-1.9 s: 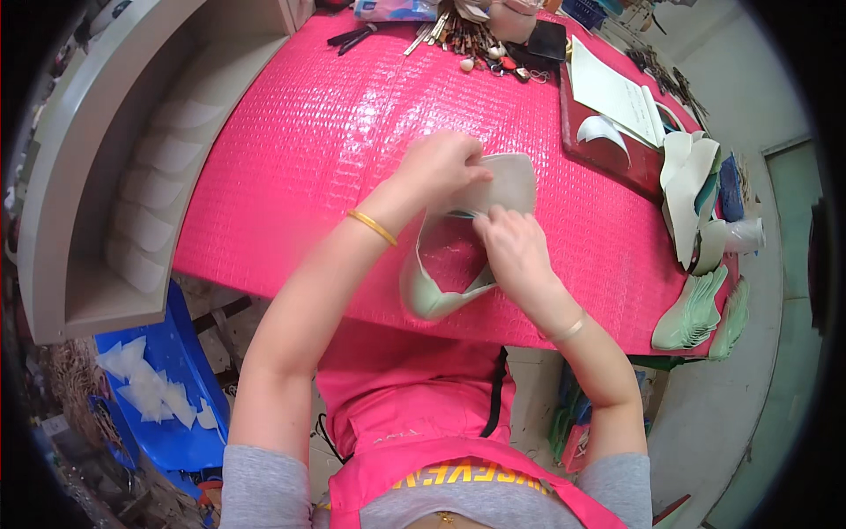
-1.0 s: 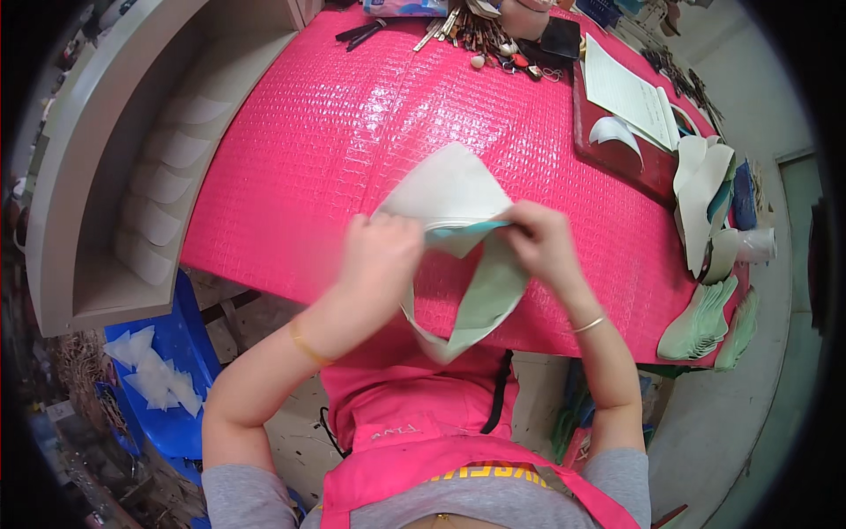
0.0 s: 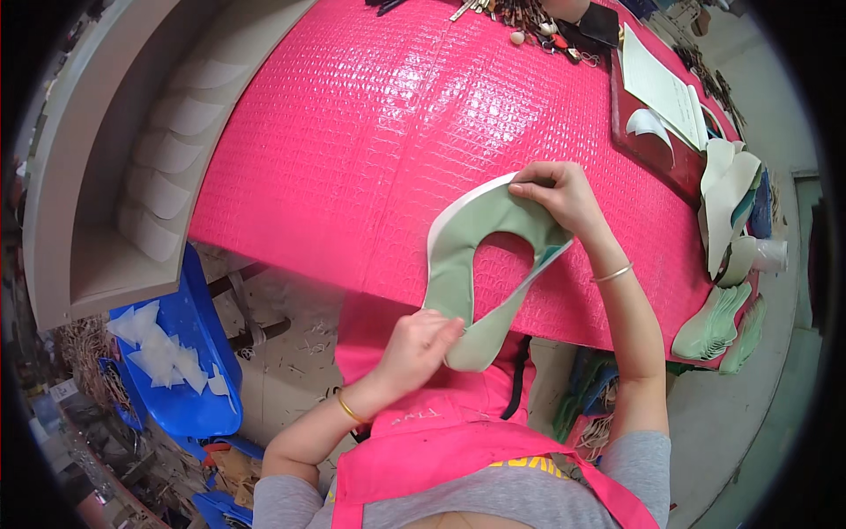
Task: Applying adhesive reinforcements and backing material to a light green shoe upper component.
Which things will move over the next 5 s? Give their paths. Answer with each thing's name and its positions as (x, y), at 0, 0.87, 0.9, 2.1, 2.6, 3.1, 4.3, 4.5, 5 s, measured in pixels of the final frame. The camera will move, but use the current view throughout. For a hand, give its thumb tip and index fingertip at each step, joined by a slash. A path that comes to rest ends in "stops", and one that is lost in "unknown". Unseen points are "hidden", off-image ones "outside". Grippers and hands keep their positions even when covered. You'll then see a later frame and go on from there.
light green shoe upper: (469, 251) (462, 261) (462, 260) (507, 261) (516, 259) (513, 244) (546, 264) (549, 260) (567, 255)
left hand: (463, 333)/(457, 336) (461, 314)/(460, 276) (462, 313)/(461, 275) (474, 259)/(484, 227) (493, 252)/(503, 218) (570, 342)/(569, 325) (527, 258)/(537, 234) (528, 257)/(533, 238) (549, 242)/(545, 229)
right hand: (514, 195)/(513, 185) (456, 231)/(445, 218) (454, 229)/(442, 217) (500, 214)/(500, 194) (509, 206)/(514, 187) (524, 225)/(510, 196) (544, 215)/(542, 194) (571, 231)/(576, 214) (582, 258)/(582, 242)

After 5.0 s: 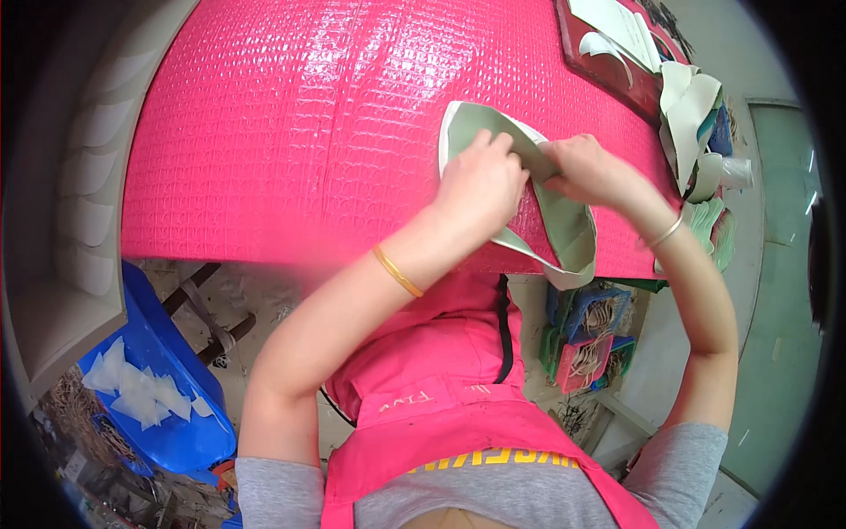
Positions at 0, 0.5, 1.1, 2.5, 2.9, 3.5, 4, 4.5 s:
light green shoe upper: (535, 185) (499, 222) (501, 188) (517, 187) (507, 201) (504, 203) (489, 193) (501, 185)
left hand: (516, 173)/(508, 160) (536, 167)/(541, 149) (484, 213)/(489, 175) (516, 209)/(531, 177) (505, 209)/(526, 181) (498, 227)/(527, 180) (451, 113)/(461, 76) (395, 241)/(393, 218)
right hand: (550, 187)/(548, 170) (528, 220)/(526, 210) (515, 149)/(531, 143) (569, 219)/(562, 171) (550, 250)/(522, 201) (561, 262)/(555, 219) (501, 163)/(487, 121) (572, 183)/(560, 157)

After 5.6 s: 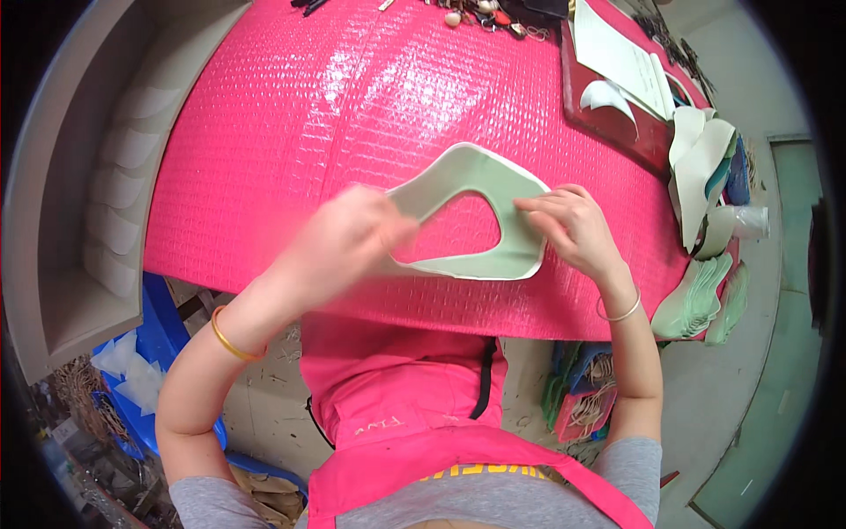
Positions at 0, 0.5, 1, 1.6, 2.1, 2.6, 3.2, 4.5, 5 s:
light green shoe upper: (476, 212) (474, 207) (438, 142) (437, 160) (496, 204) (524, 198) (760, 284) (732, 306) (732, 306)
white inside-out shoe upper: hidden hidden hidden hidden hidden hidden (727, 239) (713, 251) (717, 390)
pile of white and teal shoe uppers: (701, 169) (701, 169) (701, 169) (701, 169) (701, 169) (701, 169) (701, 169) (686, 148) (682, 188)
left hand: (405, 244)/(399, 241) (432, 192)/(422, 154) (399, 125)/(425, 130) (418, 105)/(428, 110) (431, 105)/(423, 100) (468, 300)/(462, 293) (534, 297)/(554, 292) (658, 211)/(706, 180) (671, 228)/(694, 212)
right hand: (530, 224)/(513, 184) (496, 201)/(482, 159) (465, 189)/(471, 170) (427, 271)/(447, 281) (553, 201)/(537, 186) (578, 153)/(566, 144) (757, 306)/(759, 307) (737, 201)/(731, 197) (721, 402)/(718, 392)

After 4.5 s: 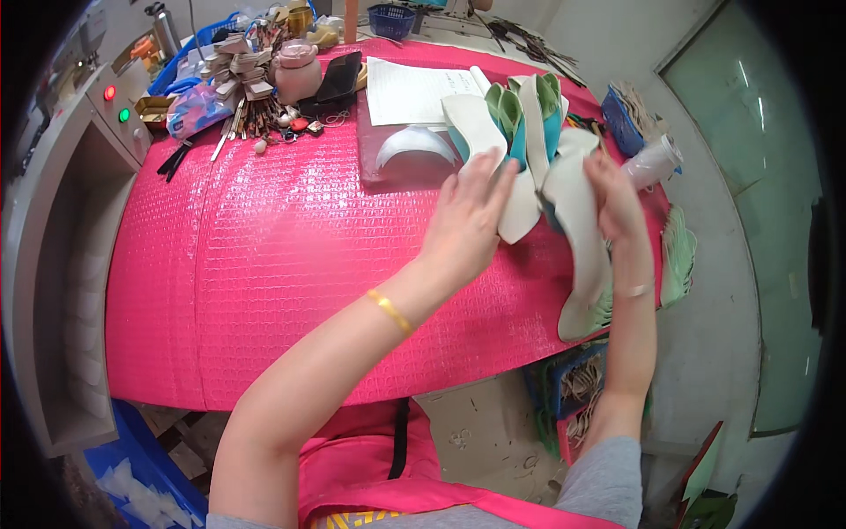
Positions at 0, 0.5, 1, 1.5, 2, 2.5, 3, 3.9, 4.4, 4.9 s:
white inside-out shoe upper: (576, 225) (599, 390) (281, 317) (208, 333) (208, 333) (208, 333) (208, 333) (254, 388) (254, 403) (269, 400)
pile of white and teal shoe uppers: (505, 143) (527, 182) stops
white adhesive toe reinforcement: hidden hidden hidden (265, 185) (243, 263) (393, 220) (280, 207) (255, 432) (245, 368) (256, 363)
translucent backing sheet: hidden hidden hidden (268, 184) (233, 224) (152, 187) hidden hidden hidden hidden
left hand: (486, 226)/(512, 162) (521, 231)/(540, 200) (283, 291)/(287, 282) (273, 203)/(293, 201) (219, 217)/(240, 225) (119, 198)/(134, 192) (173, 230)/(190, 221) (264, 402)/(262, 377) (239, 383)/(244, 400) (267, 391)/(258, 357)
right hand: (587, 154)/(579, 155) (639, 392)/(641, 376) (371, 422)/(356, 412) (303, 196)/(289, 179) (251, 221)/(244, 210) (393, 125)/(383, 110) (300, 206)/(294, 187) (273, 411)/(268, 407) (269, 352)/(285, 356) (282, 352)/(302, 342)

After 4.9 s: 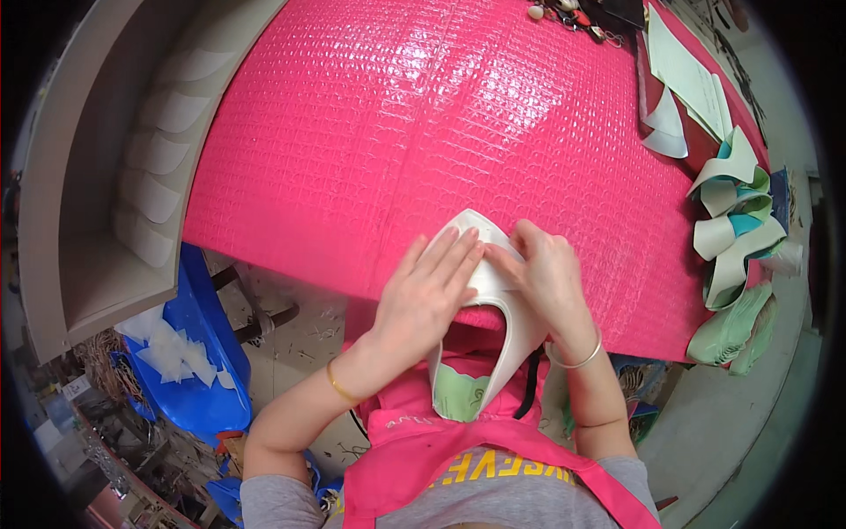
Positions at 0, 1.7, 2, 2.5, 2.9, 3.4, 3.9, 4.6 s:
white inside-out shoe upper: (482, 311) (440, 109) (437, 120) (461, 122) (467, 112) stops
white adhesive toe reinforcement: (476, 258) (434, 50) (425, 67) (453, 71) (463, 59) stops
white curved heel stiffener: (193, 66) (193, 66) (193, 66) (193, 66) (161, 74) (189, 67) (169, 47) (594, 139)
left hand: (465, 293)/(477, 249) outside (236, 47)/(234, 24) (228, 52)/(223, 51) (150, 69)/(152, 64) (236, 64)/(232, 58) (190, 13)/(192, 12) (527, 329)/(573, 232)
right hand: (495, 250)/(523, 248) (470, 62)/(464, 52) (475, 92)/(453, 59) (510, 109)/(484, 78) (345, 70)/(330, 86) (402, 118)/(385, 133) (314, 35)/(300, 75) (594, 53)/(557, 28)

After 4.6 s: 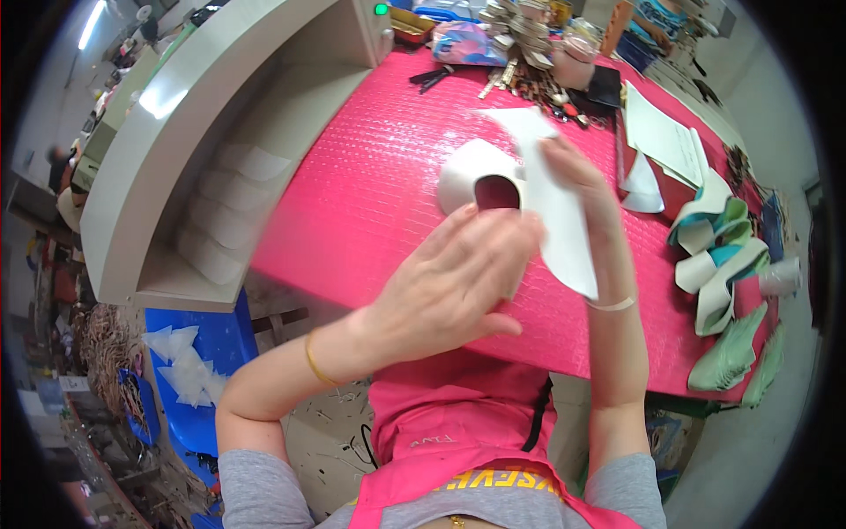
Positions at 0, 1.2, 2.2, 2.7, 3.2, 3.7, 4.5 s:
white inside-out shoe upper: (482, 185) (526, 171) (563, 180) (564, 119) (539, 198) (527, 219) (542, 221)
white adhesive toe reinforcement: (473, 159) (525, 142) hidden hidden (512, 150) (514, 155) (516, 167)
white curved heel stiffener: (555, 198) (578, 202) (584, 164) (610, 147) (557, 225) (533, 263) (551, 247)
left hand: (517, 327)/(535, 249) (510, 156)/(573, 196) (588, 71)/(601, 124) (598, 189)/(600, 167) (520, 269)/(534, 250) (523, 274)/(528, 272) (533, 307)/(535, 290)
right hand: (548, 143)/(529, 129) (591, 220)/(588, 183) (573, 224)/(626, 179) (599, 206)/(603, 199) (592, 202)/(600, 194) (538, 234)/(541, 227) (588, 173)/(569, 189)

